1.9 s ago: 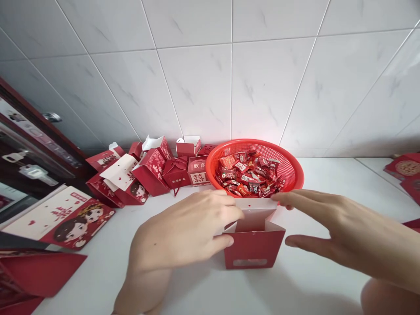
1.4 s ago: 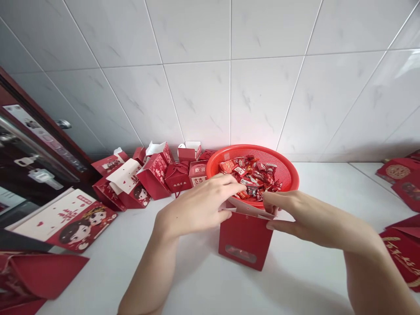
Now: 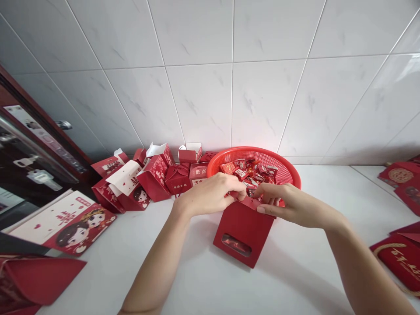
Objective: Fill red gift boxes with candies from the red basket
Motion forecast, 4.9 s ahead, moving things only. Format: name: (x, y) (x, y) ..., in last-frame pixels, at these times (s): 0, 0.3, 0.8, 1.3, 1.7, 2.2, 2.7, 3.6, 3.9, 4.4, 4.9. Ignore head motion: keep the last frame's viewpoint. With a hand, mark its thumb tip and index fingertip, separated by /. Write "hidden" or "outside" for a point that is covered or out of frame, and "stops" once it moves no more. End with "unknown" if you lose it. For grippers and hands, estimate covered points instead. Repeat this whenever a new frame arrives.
plain red gift box with window: (244, 231) (246, 234) (247, 236) (251, 234) (257, 226) (257, 195) (243, 159) (241, 182) (243, 184) (246, 190) (246, 194)
left hand: (234, 195)/(236, 206) (233, 207)/(239, 210) (233, 208)/(231, 212) (237, 206)/(228, 214) (243, 190)/(232, 196) (231, 158)/(228, 168) (212, 147)/(208, 154) (223, 167)/(231, 171) (225, 171)/(220, 154) (231, 190)/(227, 154) (248, 213)/(239, 157)
right hand: (256, 205)/(263, 210) (257, 205)/(270, 213) (258, 208)/(261, 217) (260, 207)/(258, 214) (258, 188)/(256, 194) (270, 162)/(261, 172) (271, 173)/(261, 148) (254, 187)/(263, 149) (250, 185)/(262, 150) (252, 188)/(260, 151) (249, 191)/(254, 158)

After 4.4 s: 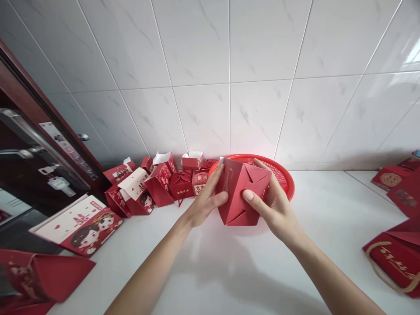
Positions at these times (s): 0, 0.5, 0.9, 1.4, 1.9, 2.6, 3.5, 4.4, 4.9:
plain red gift box with window: (241, 191) (242, 195) (243, 195) (244, 196) (245, 197) (245, 197) (244, 197) (240, 199) (234, 199)
left hand: (228, 191)/(225, 160) (242, 209)/(235, 163) (241, 208)/(235, 163) (240, 205)/(236, 165) (240, 206)/(235, 166) (236, 206)/(234, 166) (234, 214)/(229, 163) (222, 190)/(226, 160) (220, 192)/(224, 158)
right hand: (245, 187)/(253, 157) (243, 191)/(248, 163) (243, 189)/(248, 166) (243, 189)/(248, 165) (243, 190)/(249, 164) (246, 188)/(248, 160) (260, 183)/(247, 156) (257, 182)/(243, 158) (253, 192)/(241, 158)

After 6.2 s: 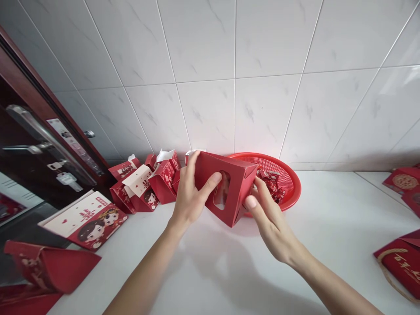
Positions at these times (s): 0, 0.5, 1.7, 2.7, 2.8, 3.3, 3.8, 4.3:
plain red gift box with window: (226, 187) (233, 184) (224, 188) (232, 231) stops
right hand: (245, 196)/(240, 172) (231, 210)/(253, 166) (241, 214)/(242, 170) (248, 215)/(239, 214) (248, 215)/(239, 215) (241, 206)/(245, 220) (243, 211)/(248, 221) (242, 210)/(245, 220)

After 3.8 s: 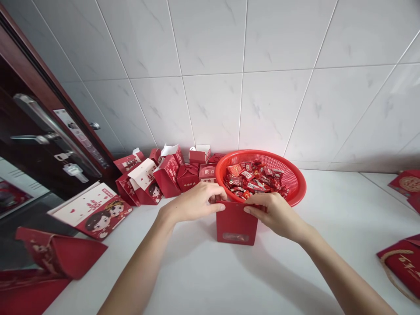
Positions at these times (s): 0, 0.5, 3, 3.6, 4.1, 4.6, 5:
plain red gift box with window: (237, 222) (237, 223) outside stops
left hand: (223, 205)/(223, 207) (222, 205)/(216, 214) (217, 183)/(223, 180) (166, 166)/(167, 161) (173, 168)/(171, 165) stops
right hand: (247, 207)/(253, 217) (247, 206)/(249, 216) (302, 235)/(316, 252) (255, 259)/(265, 275) (258, 257)/(261, 268) (267, 266)/(251, 255) (255, 266)/(246, 251)

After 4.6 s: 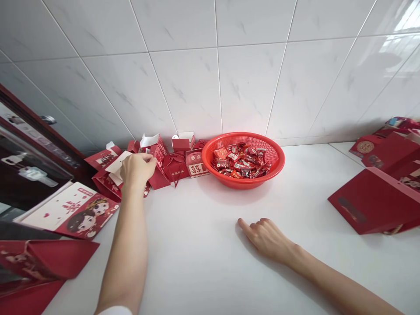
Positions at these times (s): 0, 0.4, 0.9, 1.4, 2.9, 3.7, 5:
red gift box with floral print: (157, 171) (157, 171) (165, 207) (222, 197) (231, 201) (233, 204) (235, 206)
left hand: (155, 160)/(153, 157) (155, 160)/(154, 157) (158, 168)/(166, 163) (240, 190)/(246, 181) (222, 185)/(221, 189) (210, 191)/(230, 183) (222, 161)/(229, 162)
right hand: (256, 231)/(242, 225) (246, 233)/(237, 223) (239, 233)/(234, 223) (234, 236)/(245, 196) (240, 187)/(238, 193) (252, 188)/(244, 189) (254, 166)/(257, 175)

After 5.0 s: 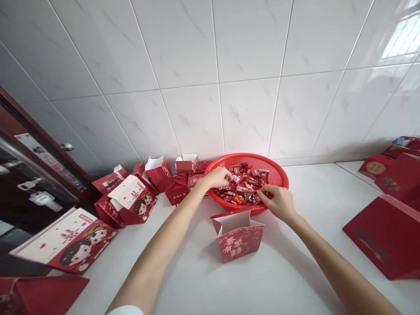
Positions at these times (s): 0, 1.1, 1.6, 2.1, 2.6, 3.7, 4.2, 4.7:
red and white wrapped candy: hidden hidden hidden hidden (245, 191) (246, 180) (246, 179) (247, 176)
left hand: (225, 183)/(232, 185) (226, 191)/(225, 188) (232, 189)/(229, 187) (234, 172)/(234, 178) (240, 197)/(243, 191) (244, 182)/(243, 179) (245, 181)/(244, 178) (242, 178)/(243, 175)
right hand: (258, 190)/(261, 199) (259, 190)/(269, 201) (259, 190)/(270, 202) (260, 190)/(270, 201) (260, 190)/(271, 202) (250, 177)/(255, 181) (252, 173)/(254, 182) (251, 177)/(250, 176)

